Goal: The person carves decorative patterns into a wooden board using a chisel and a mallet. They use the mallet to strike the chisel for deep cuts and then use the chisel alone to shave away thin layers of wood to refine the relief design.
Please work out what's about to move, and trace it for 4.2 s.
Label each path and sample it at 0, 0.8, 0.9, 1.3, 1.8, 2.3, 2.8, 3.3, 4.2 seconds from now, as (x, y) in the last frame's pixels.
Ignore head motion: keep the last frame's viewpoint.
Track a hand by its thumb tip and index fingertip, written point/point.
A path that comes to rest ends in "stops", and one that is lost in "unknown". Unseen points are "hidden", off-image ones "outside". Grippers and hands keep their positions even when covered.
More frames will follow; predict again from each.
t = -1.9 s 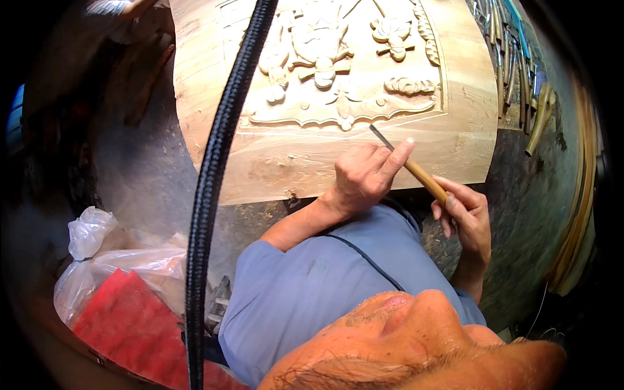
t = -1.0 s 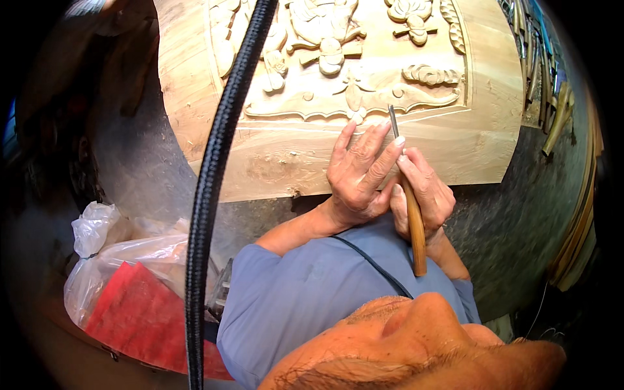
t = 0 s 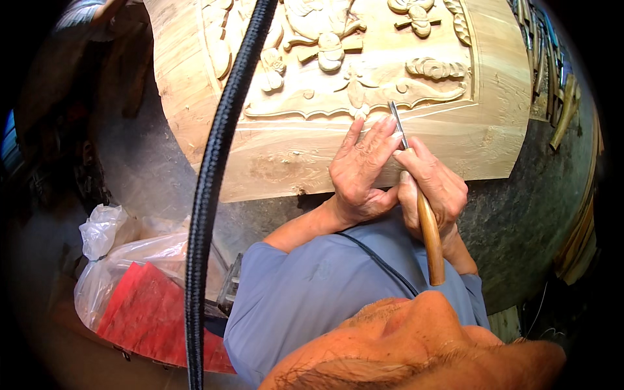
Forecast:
chisel with wooden handle: (419, 192) (413, 190) (413, 189) (410, 185) (408, 174) (414, 189) stops
left hand: (409, 174)/(395, 133) (392, 161)/(396, 137) (392, 159)/(396, 137) (400, 158)/(394, 137) (399, 152)/(396, 129) (406, 167)/(398, 141) (400, 167)/(399, 144) (403, 168)/(399, 143) (406, 168)/(397, 141)
right hand: (406, 172)/(402, 152) (395, 174)/(396, 161) (394, 173)/(395, 161) (391, 171)/(394, 159) (391, 160)/(390, 148) (396, 175)/(396, 163) (399, 178)/(398, 164) (398, 177)/(398, 162) (396, 174)/(396, 158)

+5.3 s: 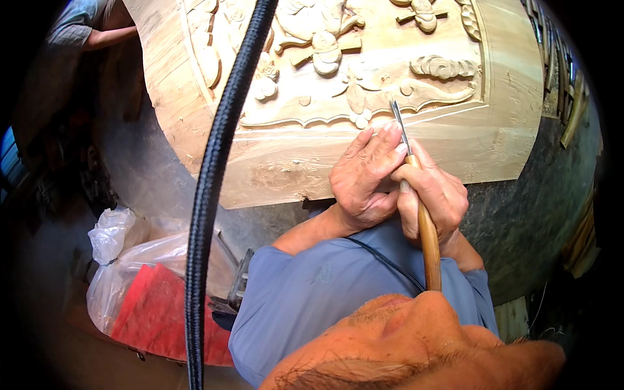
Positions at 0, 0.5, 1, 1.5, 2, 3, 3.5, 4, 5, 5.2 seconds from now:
chisel with wooden handle: (420, 195) (416, 193) (417, 191) (419, 190) (417, 189) (501, 156) (503, 149) (493, 153) (354, 201) (353, 202)
left hand: (414, 177)/(400, 145) (416, 176)/(398, 144) (414, 172)/(399, 141) (408, 171)/(401, 144) (413, 172)/(399, 141) (413, 170)/(415, 165) (432, 191)/(425, 173) (427, 182)/(420, 167) (345, 249)/(336, 141) (345, 251)/(337, 145)
right hand: (401, 181)/(400, 167) (398, 179)/(397, 163) (398, 173)/(397, 160) (401, 177)/(399, 164) (401, 175)/(398, 161) (497, 132)/(495, 111) (503, 131)/(495, 108) (488, 132)/(482, 107) (340, 182)/(342, 161) (343, 182)/(342, 163)

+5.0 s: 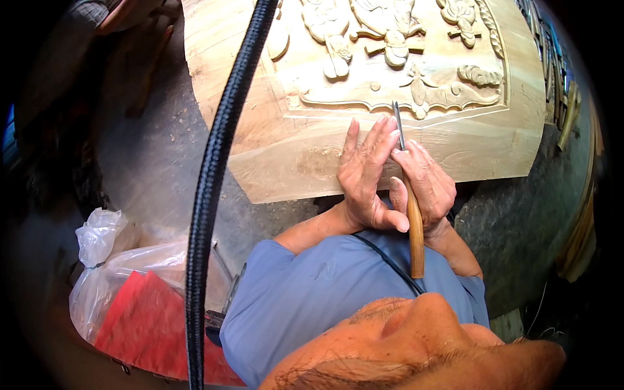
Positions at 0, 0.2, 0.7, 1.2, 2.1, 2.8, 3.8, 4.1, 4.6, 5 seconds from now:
chisel with wooden handle: (410, 190) (410, 191) (414, 193) (409, 188) (413, 190) (413, 188) (413, 184) (415, 184) (412, 179) (410, 172)
left hand: (407, 238)/(391, 132) (405, 241)/(392, 136) (397, 250)/(391, 137) (411, 232)/(392, 141) (409, 238)/(392, 146) (408, 225)/(393, 145) (403, 217)/(392, 133) (402, 223)/(394, 138) (397, 198)/(391, 129) (398, 184)/(389, 122)
right hand: (393, 173)/(398, 151) (395, 174)/(399, 153) (400, 170)/(398, 150) (396, 170)/(395, 147) (401, 171)/(398, 151) (401, 170)/(397, 148) (399, 161)/(396, 141) (400, 165)/(398, 144) (397, 156)/(397, 136) (396, 147)/(393, 131)

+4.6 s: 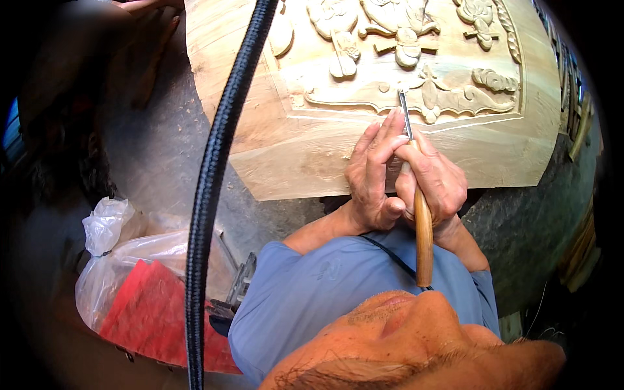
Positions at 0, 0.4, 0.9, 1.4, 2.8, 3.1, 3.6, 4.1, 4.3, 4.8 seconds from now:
chisel with wooden handle: (418, 188) (417, 181) (494, 161) (495, 149) (507, 161) (499, 165) (492, 170) (491, 170) (492, 179) (479, 175)
left hand: (400, 208)/(399, 133) (402, 193)/(397, 125) (404, 202)/(412, 171) (430, 187)/(426, 173) (331, 178)/(329, 176) (322, 170)/(320, 169) (373, 194)/(363, 184) (436, 145)/(453, 120) (442, 148)/(460, 126) (438, 146)/(453, 122)
right hand: (405, 162)/(404, 141) (404, 152)/(401, 136) (493, 143)/(494, 117) (502, 164)/(484, 109) (506, 139)/(484, 108) (490, 144)/(478, 114) (486, 168)/(464, 131) (478, 165)/(467, 136) (484, 193)/(469, 154) (473, 176)/(460, 150)

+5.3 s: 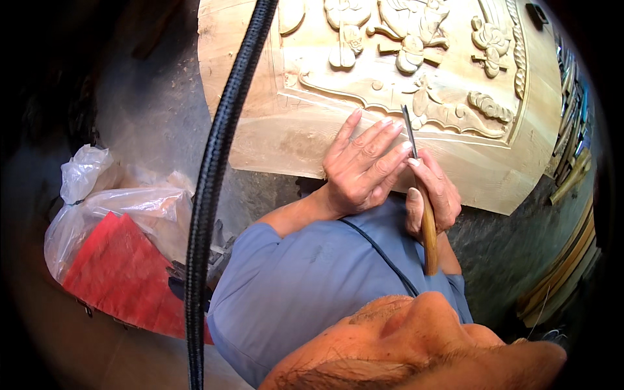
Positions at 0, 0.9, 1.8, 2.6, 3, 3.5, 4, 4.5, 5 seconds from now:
chisel with wooden handle: (423, 190) (422, 190) (424, 180) (439, 172) (445, 169) (445, 170) (424, 172) (400, 175) (387, 171)
left hand: (400, 164)/(406, 144) (410, 175)/(403, 135) (411, 204)/(406, 128) (421, 196)/(416, 124) (427, 197)/(417, 122) (425, 195)/(417, 122) (417, 205)/(414, 117) (385, 216)/(404, 117) (365, 213)/(396, 115)
right hand: (410, 183)/(416, 158) (412, 174)/(417, 153) (414, 163)/(418, 142) (427, 158)/(428, 134) (435, 155)/(433, 131) (434, 153)/(433, 131) (412, 153)/(425, 133) (394, 151)/(411, 130) (386, 146)/(404, 127)

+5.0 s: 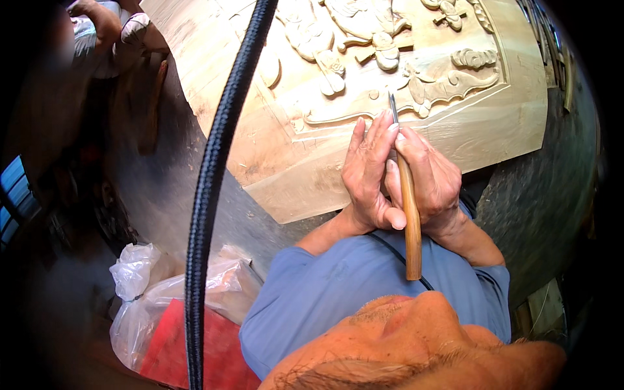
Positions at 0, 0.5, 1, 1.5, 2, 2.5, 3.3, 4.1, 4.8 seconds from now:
chisel with wooden handle: (407, 185) (401, 189) (403, 192) (400, 192) (414, 191) (400, 199) (392, 203) (390, 197) (389, 207)
left hand: (402, 238)/(389, 126) (388, 211)/(387, 126) (392, 223)/(385, 130) (387, 215)/(383, 128) (406, 231)/(382, 133) (396, 247)/(378, 136) (377, 242)/(372, 138) (378, 219)/(375, 136) (376, 234)/(372, 142)
right hand: (394, 161)/(402, 135) (390, 164)/(399, 139) (392, 167)/(399, 142) (388, 165)/(396, 140) (400, 169)/(404, 140) (386, 174)/(391, 150) (378, 176)/(386, 151) (377, 171)/(384, 144) (378, 180)/(384, 156)

